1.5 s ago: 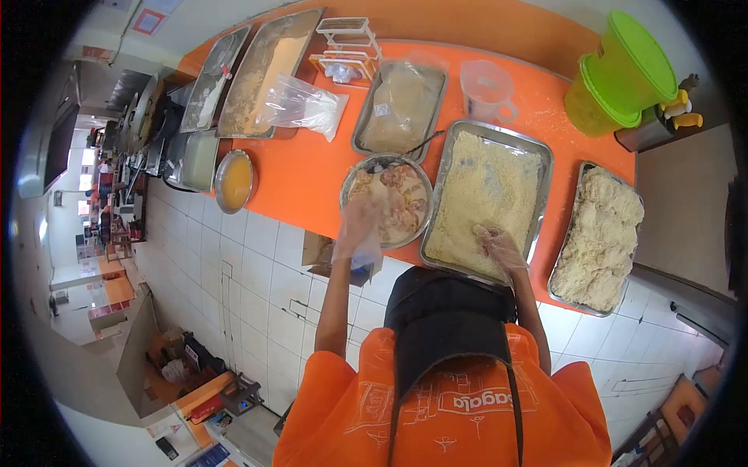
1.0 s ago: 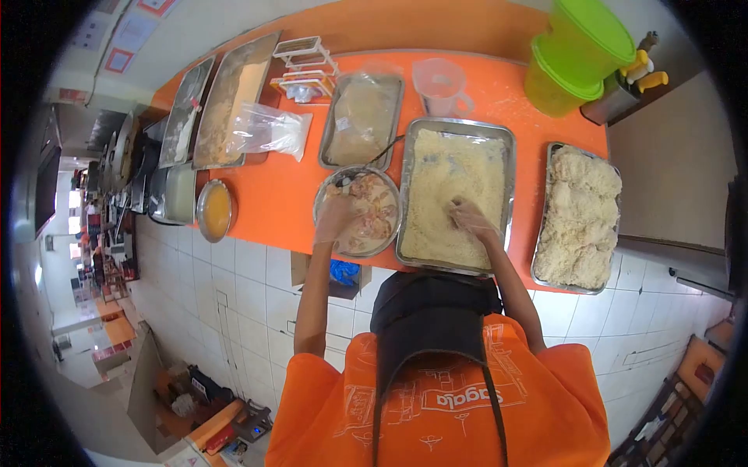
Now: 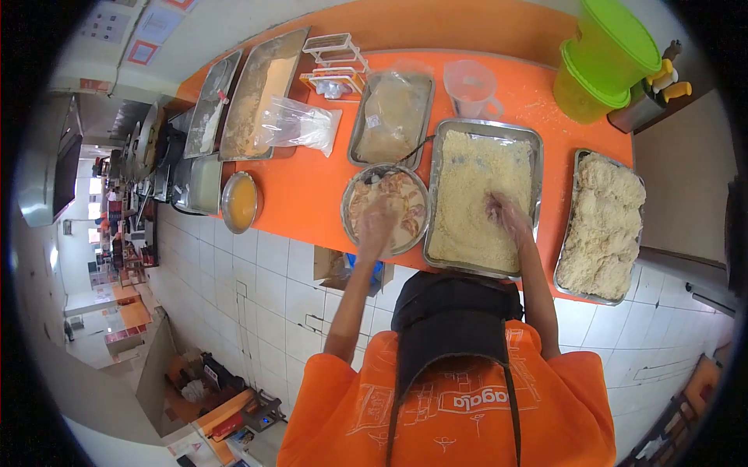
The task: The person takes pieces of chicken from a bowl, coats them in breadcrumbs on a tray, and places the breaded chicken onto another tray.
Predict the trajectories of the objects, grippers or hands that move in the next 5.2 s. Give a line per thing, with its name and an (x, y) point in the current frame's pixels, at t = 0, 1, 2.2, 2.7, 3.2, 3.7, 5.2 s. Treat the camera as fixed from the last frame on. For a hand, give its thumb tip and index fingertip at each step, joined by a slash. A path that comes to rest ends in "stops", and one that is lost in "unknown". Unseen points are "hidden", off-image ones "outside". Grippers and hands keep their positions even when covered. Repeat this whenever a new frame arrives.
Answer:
chicken piece: hidden (372, 211) (359, 200) (355, 199) (353, 201) (369, 198) (462, 181)
left hand: (392, 215)/(386, 209) (378, 219)/(375, 209) (360, 208)/(351, 200) (351, 195)/(341, 201) (350, 196)/(341, 199) (374, 208)/(362, 205) (358, 214)/(353, 208)
right hand: (493, 191)/(488, 200) (496, 197)/(488, 199) (495, 201)/(486, 203) (507, 210)/(495, 209) (511, 210)/(501, 206) (515, 210)/(503, 208) (458, 194)/(458, 172)

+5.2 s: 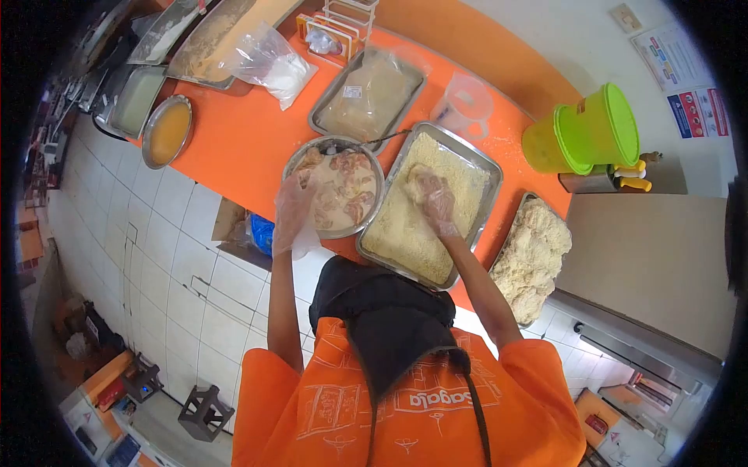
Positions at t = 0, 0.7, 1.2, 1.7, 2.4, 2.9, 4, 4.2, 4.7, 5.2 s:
chicken piece: (418, 183) (425, 183) (417, 185) (427, 183) (419, 202) (434, 202) (421, 194) (426, 185) (425, 175) (424, 173)
left hand: (315, 184)/(308, 175) (317, 189)/(310, 180) (316, 195)/(309, 188) (318, 196)/(314, 190) (326, 187)/(316, 181) (329, 185)/(320, 173) (330, 177)/(323, 171) (322, 176)/(314, 172) (335, 182)/(327, 174) (347, 181)/(339, 175)
right hand: (410, 193)/(417, 173) (395, 257)/(392, 230) (410, 199)/(415, 183) (417, 189)/(416, 174) (403, 210)/(407, 189) (401, 259)/(390, 244) (412, 194)/(418, 170) (416, 185)/(417, 168) (415, 169)/(423, 159) (411, 178)/(412, 173)

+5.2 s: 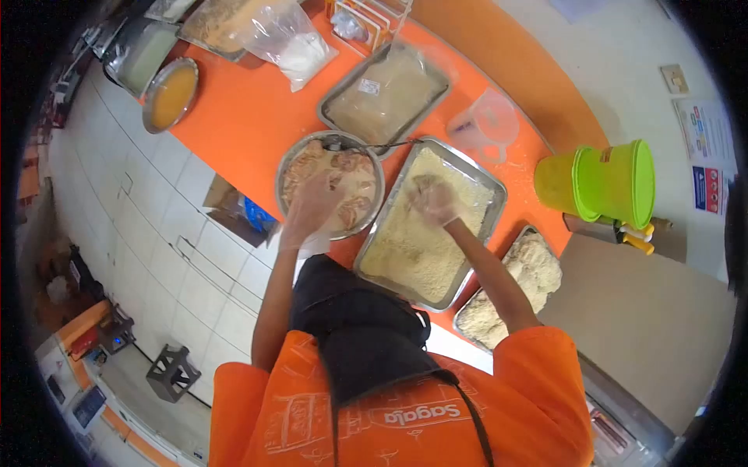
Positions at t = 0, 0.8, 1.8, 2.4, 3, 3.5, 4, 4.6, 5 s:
chicken piece: (427, 193) (429, 218) (427, 194) (428, 192) (427, 216) (427, 216) (426, 190) (430, 193) (434, 201)
left hand: (342, 189)/(335, 179) (323, 201)/(317, 189) (331, 204)/(329, 190) (346, 198)/(337, 183) (332, 207)/(328, 192) (330, 223)/(326, 207) (331, 212)/(325, 196) (341, 199)/(337, 184) (343, 190)/(340, 179)
right hand: (411, 191)/(415, 184) (380, 271)/(373, 258) (407, 184)/(414, 182) (414, 185)/(416, 178) (407, 263)/(400, 240) (396, 246)/(398, 237) (414, 190)/(427, 172) (424, 185)/(431, 174) (423, 185)/(432, 179)

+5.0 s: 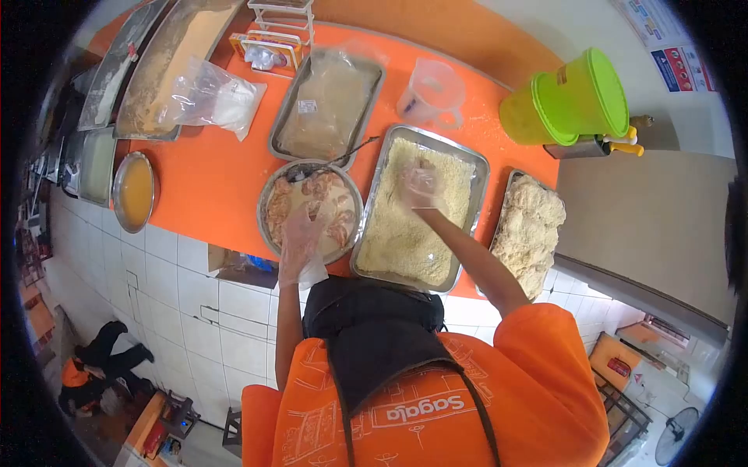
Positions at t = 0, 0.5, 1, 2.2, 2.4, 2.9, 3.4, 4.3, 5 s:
chicken piece: (415, 183) (411, 203) (408, 203) (401, 183) (406, 192) (400, 201) (408, 208) (439, 207) (557, 219)
left hand: (323, 214)/(317, 204) (321, 231)/(314, 220) (335, 247)/(328, 233) (350, 239)/(342, 229) (345, 232)/(335, 221) (359, 254)/(356, 245) (376, 260)/(375, 247) (353, 239)/(344, 224) (335, 239)/(331, 222)
right hand: (397, 175)/(404, 164) (407, 222)/(414, 200) (392, 248)/(391, 237) (383, 176)/(392, 171) (390, 196)/(391, 181) (385, 202)/(395, 186) (404, 220)/(411, 209) (448, 220)/(440, 208) (570, 226)/(565, 210)

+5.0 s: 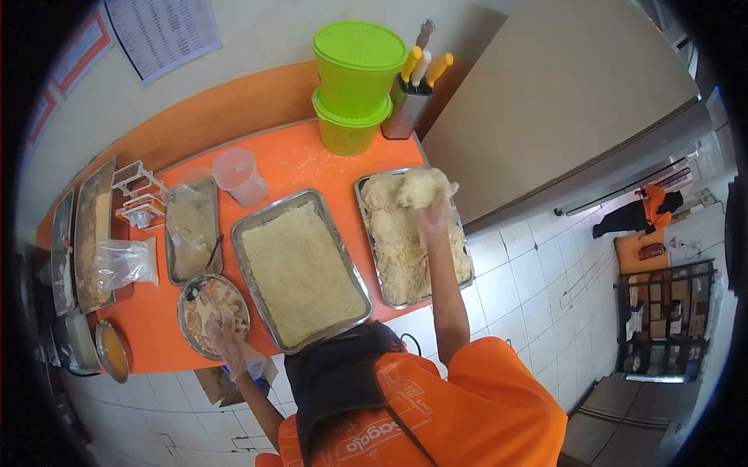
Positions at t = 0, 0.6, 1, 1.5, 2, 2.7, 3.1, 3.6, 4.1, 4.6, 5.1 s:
chicken piece: hidden hidden hidden hidden hidden (199, 333) (195, 335) (203, 331) (204, 316) (178, 317) (194, 314)
left hand: (226, 326)/(223, 315) (228, 326)/(220, 316) (223, 320)/(223, 313) (189, 327)/(189, 321) (214, 332)/(209, 324) (193, 334)/(188, 330) (188, 337)/(186, 330) (206, 322)/(208, 321) (219, 311)/(211, 316) (184, 315)/(178, 315) (198, 312)/(193, 312)
right hand: (439, 184)/(425, 176) (445, 197)/(436, 197) (422, 173)/(429, 164) (397, 183)/(397, 179) (311, 310)/(309, 308) (307, 304)/(311, 300) (314, 301)/(308, 295) (310, 298)/(309, 293) (319, 299)/(317, 294) stops

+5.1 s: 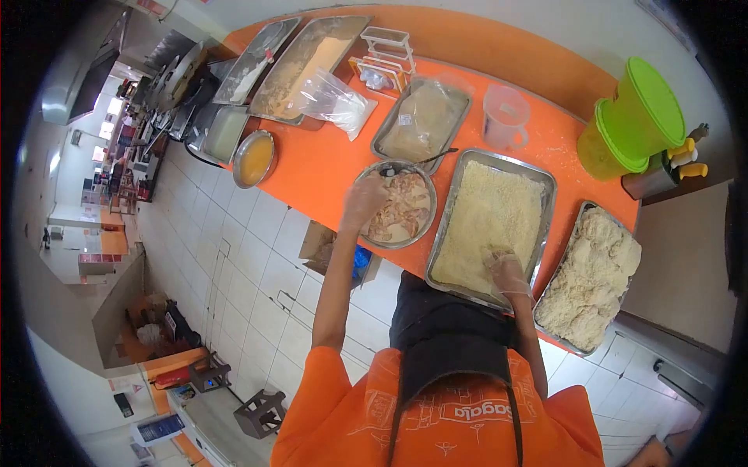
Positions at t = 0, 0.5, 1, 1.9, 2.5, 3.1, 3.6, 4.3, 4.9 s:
chicken piece: (379, 189) (373, 188) (380, 204) (370, 184) (379, 207) (371, 194) (359, 194) (420, 186) (496, 209)
left hand: (384, 190)/(379, 187) (382, 193)/(374, 182) (383, 221)/(386, 208) (374, 187)/(370, 181) (394, 217)/(391, 204) (372, 200)/(361, 193) (366, 194)/(356, 186) (432, 196)/(420, 186) (426, 197)/(422, 195)
right hand: (491, 265)/(491, 258) (493, 265)/(491, 254) (493, 262)/(492, 256) (490, 264)/(491, 258) (491, 267)/(493, 261) (489, 242)/(493, 242) (502, 216)/(501, 215) (525, 256)/(520, 260) (480, 265)/(488, 235)

